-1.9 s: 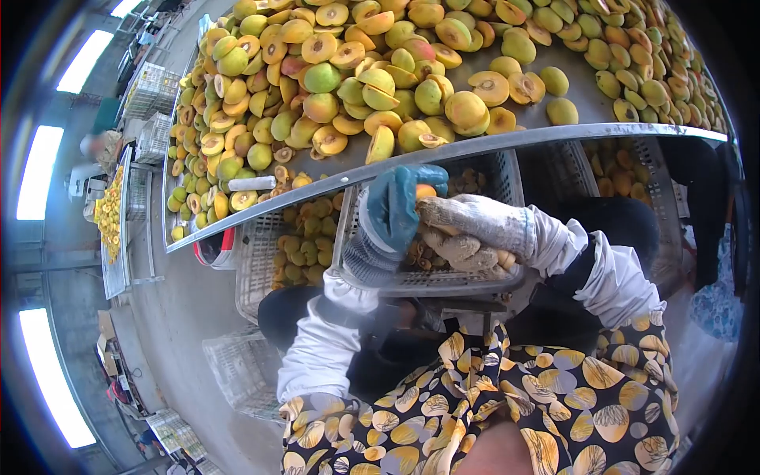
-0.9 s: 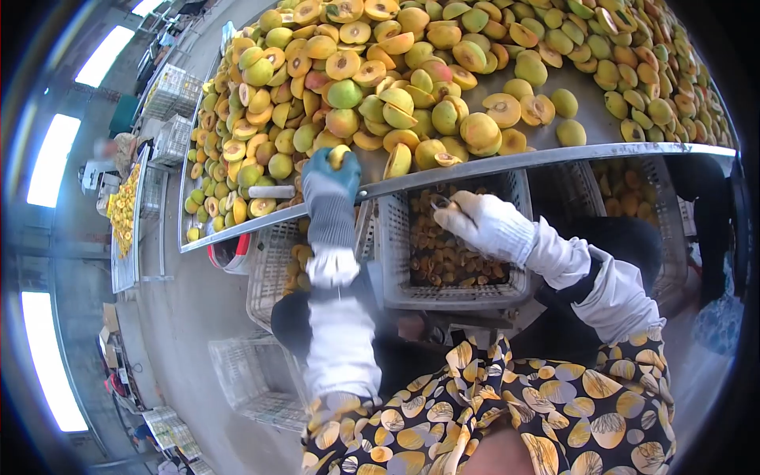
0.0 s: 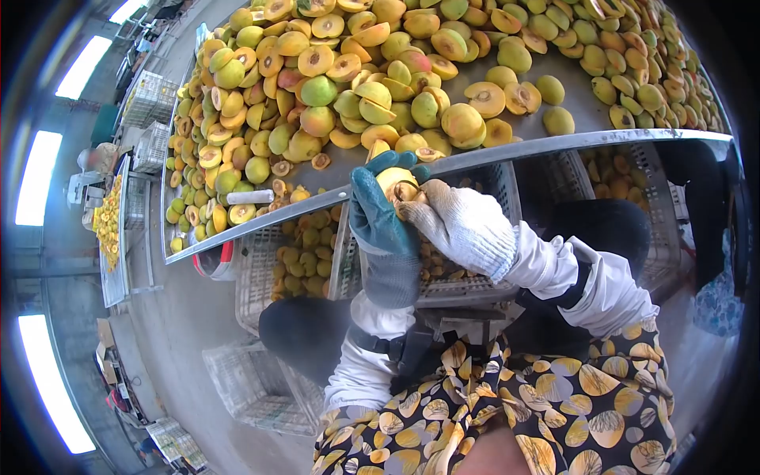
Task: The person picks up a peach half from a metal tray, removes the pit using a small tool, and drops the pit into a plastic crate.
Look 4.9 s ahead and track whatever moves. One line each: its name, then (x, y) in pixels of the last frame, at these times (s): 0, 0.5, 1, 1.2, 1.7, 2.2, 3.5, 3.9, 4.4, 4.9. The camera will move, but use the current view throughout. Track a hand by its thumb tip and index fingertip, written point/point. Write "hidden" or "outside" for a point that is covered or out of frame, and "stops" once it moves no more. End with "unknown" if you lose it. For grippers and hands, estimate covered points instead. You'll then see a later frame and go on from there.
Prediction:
small pitting tool with wooden handle: (416, 195) (415, 199) (435, 225) (446, 235) (450, 227) (431, 175) (423, 182) (438, 200) (439, 206) (448, 221)
yellow peach half: (397, 185) (400, 188) (415, 190) (433, 203) hidden hidden hidden hidden hidden hidden
yellow peach half: (379, 151) (379, 151) (379, 151) (379, 151) (379, 151) (372, 146) (409, 175) (425, 174) (433, 179) (433, 182)
left hand: (356, 179)/(385, 154) (358, 183)/(390, 160) (383, 180)/(419, 168) (407, 184)/(439, 185) (322, 184)/(307, 185) (385, 145)/(362, 137) (373, 164)/(396, 150) (395, 162)/(406, 150) (402, 170)/(416, 153) (402, 170)/(418, 151)
right hand: (408, 210)/(431, 209) (406, 211)/(423, 218) (426, 206)/(436, 245) (428, 209)/(441, 252) (443, 247)/(460, 237) (428, 186)/(437, 202) (418, 191)/(432, 207) (431, 185)/(440, 230) (433, 194)/(444, 237) (438, 195)/(451, 239)

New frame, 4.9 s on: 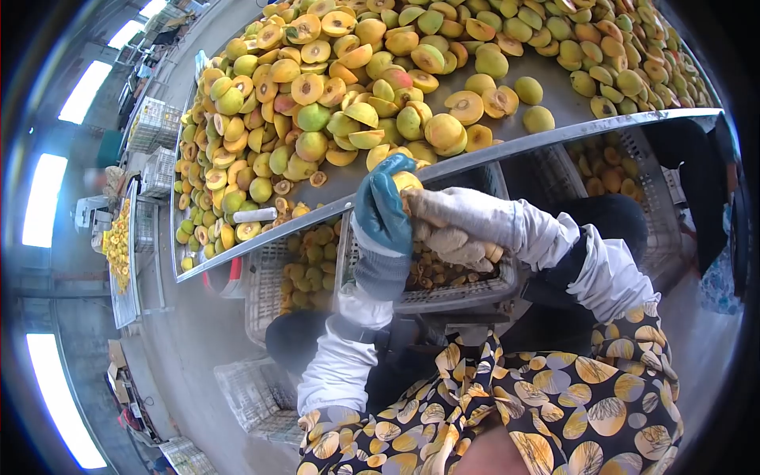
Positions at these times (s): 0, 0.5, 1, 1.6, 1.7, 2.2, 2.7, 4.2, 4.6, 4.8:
small pitting tool with wooden handle: (427, 221) (411, 217) (439, 221) (394, 207) (392, 210) (404, 205) (415, 200) (446, 223) (437, 220) (416, 202)
yellow peach half: (406, 185) (396, 210) hidden hidden hidden hidden hidden hidden hidden hidden
yellow-green peach half: (366, 139) (366, 139) (357, 113) (363, 205) (370, 206) (387, 206) (398, 193) hidden hidden hidden
left hand: (382, 178)/(397, 161) (371, 181)/(403, 190) (367, 118)/(338, 139) (337, 195)/(363, 175) (338, 194)/(367, 176) (339, 185)/(378, 181) (364, 191)/(394, 169) (304, 197)/(300, 210) (330, 148)/(303, 132) (322, 153)/(309, 149)
right hand: (415, 198)/(433, 238) (406, 241)/(427, 233) (432, 242)/(450, 224) (400, 214)/(410, 244) (395, 222)/(408, 225) (396, 224)/(423, 216) (406, 213)/(430, 213) (438, 247)/(451, 236) (430, 244)/(445, 230) (417, 212)/(431, 228)

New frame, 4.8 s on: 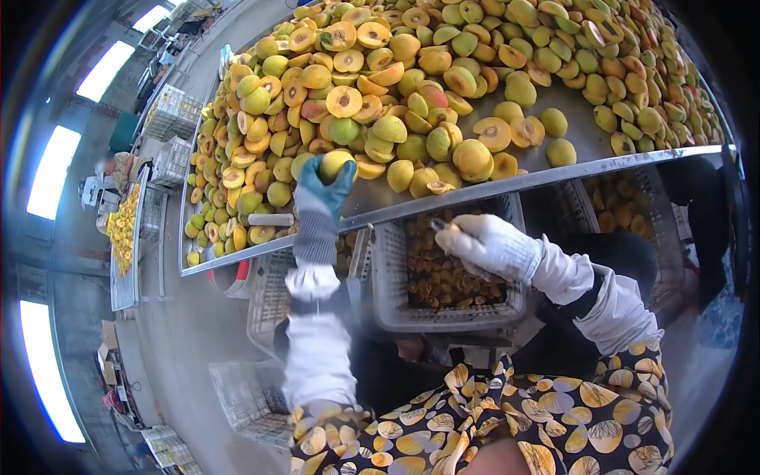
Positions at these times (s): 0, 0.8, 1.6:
yellow-green peach half with blush: (336, 165) (412, 221) (427, 220)
left hand: (350, 166)/(336, 160) (381, 208)/(406, 195) (401, 208)/(422, 196)
right hand: (444, 237)/(454, 252) (427, 235)/(443, 238) (429, 236)/(439, 249)

